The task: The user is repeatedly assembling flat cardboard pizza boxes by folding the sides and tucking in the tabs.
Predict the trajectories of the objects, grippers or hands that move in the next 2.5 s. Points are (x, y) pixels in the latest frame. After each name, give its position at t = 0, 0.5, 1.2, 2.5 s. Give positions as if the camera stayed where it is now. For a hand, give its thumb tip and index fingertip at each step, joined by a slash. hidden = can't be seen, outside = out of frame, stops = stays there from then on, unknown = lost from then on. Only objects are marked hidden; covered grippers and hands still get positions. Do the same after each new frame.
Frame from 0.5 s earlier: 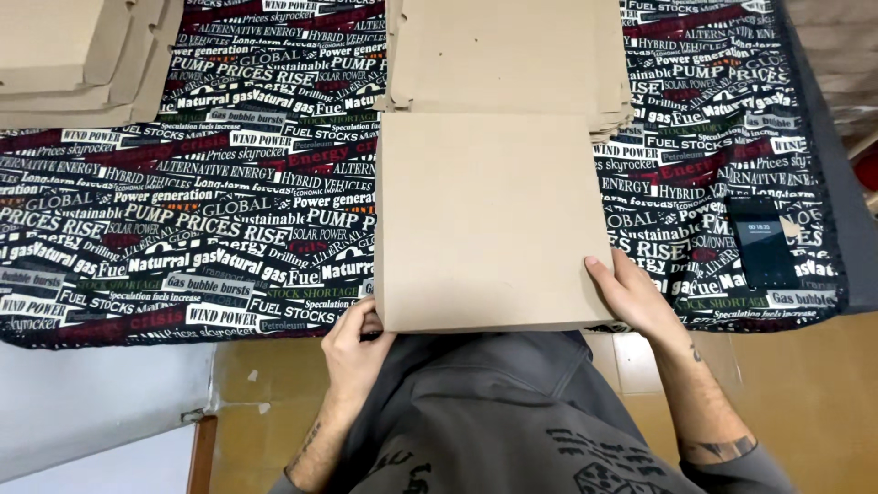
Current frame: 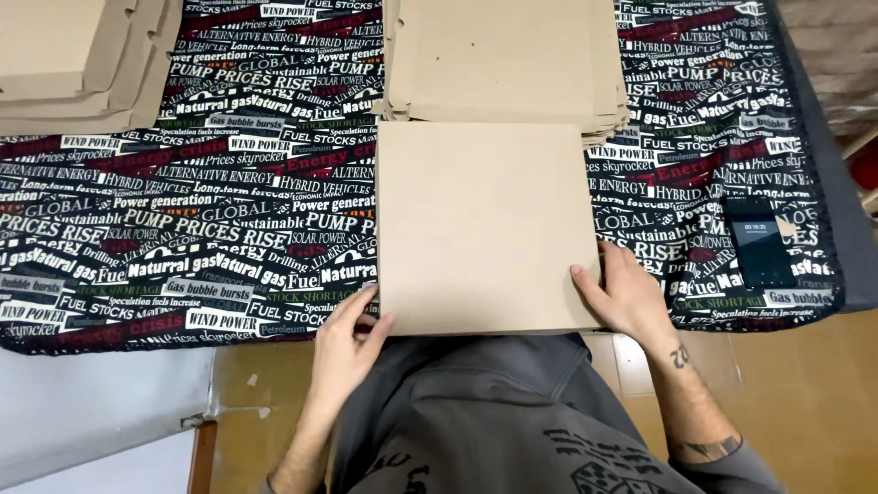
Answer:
folded cardboard pizza box: (487, 226) (487, 229) (479, 228) (421, 139)
left hand: (390, 317)/(375, 287) (411, 139)/(396, 155) (372, 132)/(367, 133) (409, 266)/(389, 241)
right hand: (574, 267)/(600, 247) (568, 152)/(573, 166) (569, 140)/(569, 142) (553, 135)/(563, 128)

